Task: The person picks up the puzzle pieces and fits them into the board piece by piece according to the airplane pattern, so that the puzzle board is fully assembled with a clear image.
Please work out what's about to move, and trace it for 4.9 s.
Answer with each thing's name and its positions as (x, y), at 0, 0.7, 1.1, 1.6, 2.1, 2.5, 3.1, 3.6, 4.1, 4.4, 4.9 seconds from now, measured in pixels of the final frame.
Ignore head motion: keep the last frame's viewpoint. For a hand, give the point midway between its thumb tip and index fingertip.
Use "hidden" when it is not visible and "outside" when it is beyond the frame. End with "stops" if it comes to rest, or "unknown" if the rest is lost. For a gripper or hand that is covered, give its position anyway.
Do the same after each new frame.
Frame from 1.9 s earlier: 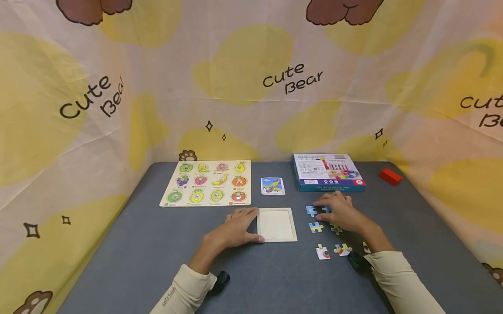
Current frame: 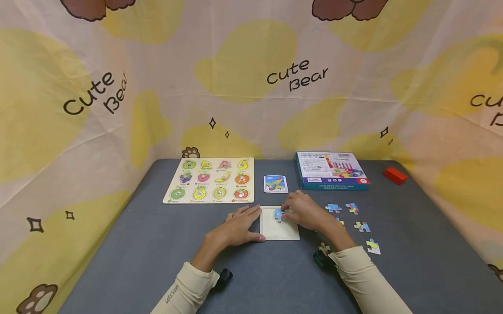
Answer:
blue sky corner puzzle piece: (278, 215) (267, 214) stops
blue sky edge puzzle piece: (333, 208) (333, 208) (333, 208) (333, 208) (333, 208) (333, 208) (332, 208) (332, 207) (332, 208) (332, 208) (314, 207)
right hand: (278, 215) (267, 215) (266, 213) (266, 213) (270, 212) (293, 210) (329, 210) (333, 211) (334, 210) (333, 212) (314, 210)

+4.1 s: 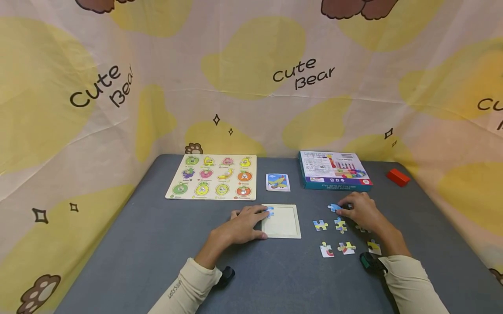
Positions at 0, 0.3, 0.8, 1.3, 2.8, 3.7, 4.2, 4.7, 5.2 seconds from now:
blue sky edge puzzle piece: (335, 208) (335, 208) (316, 207) (295, 209) (277, 211) stops
right hand: (336, 210) (335, 211) (317, 210) (294, 210) (276, 212) stops

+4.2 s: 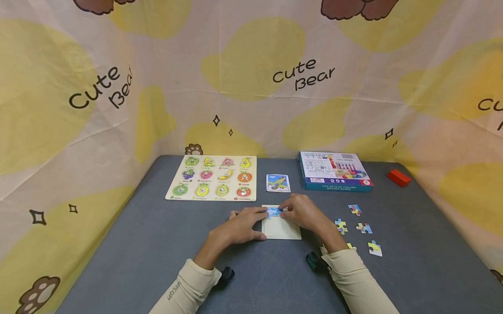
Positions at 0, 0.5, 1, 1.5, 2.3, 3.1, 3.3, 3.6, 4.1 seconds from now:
right hand: (277, 213) (277, 213) (277, 213) (279, 212) (333, 212) (356, 211) (356, 210) (355, 213) (352, 214)

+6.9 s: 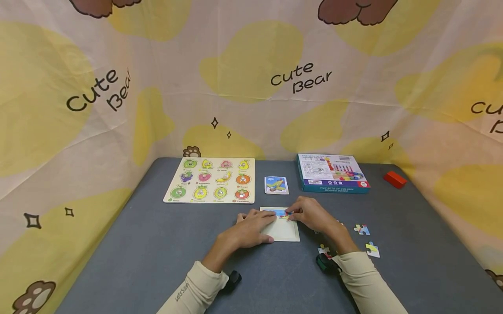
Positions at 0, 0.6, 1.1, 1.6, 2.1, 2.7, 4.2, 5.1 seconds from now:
blue and yellow edge puzzle piece: hidden hidden hidden hidden (317, 227) (320, 229) (286, 225) (268, 224)
left hand: (273, 229) (274, 230) (283, 231) (283, 231) (281, 231) (263, 228) stops
right hand: (285, 215) (285, 214) (285, 213) (288, 212) (310, 226) (318, 233) (286, 226) (268, 226)

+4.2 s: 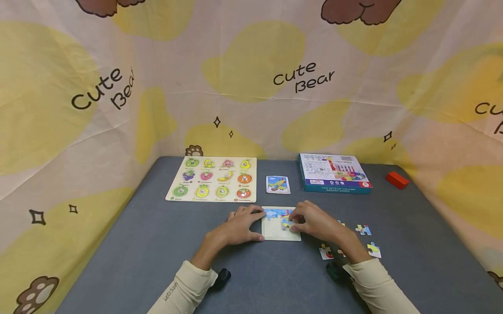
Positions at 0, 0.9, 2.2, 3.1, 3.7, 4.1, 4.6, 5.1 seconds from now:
blue and yellow edge puzzle piece: (288, 224) (270, 223) stops
right hand: (287, 226) (269, 225) (268, 224) (269, 224) (271, 225) (285, 222) (315, 223) (335, 229)

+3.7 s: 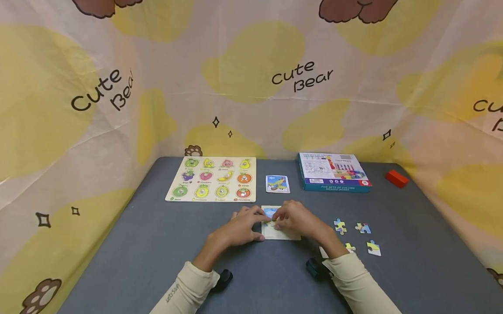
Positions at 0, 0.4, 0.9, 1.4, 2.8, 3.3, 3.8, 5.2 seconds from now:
yellow multi-tab center puzzle piece: (340, 226) (340, 226) (340, 226) (340, 226) (337, 225) (322, 220) (299, 219) (280, 222)
right hand: (271, 224) (284, 221) (315, 222) (335, 228) (338, 229) (323, 225) (300, 222) (278, 224)

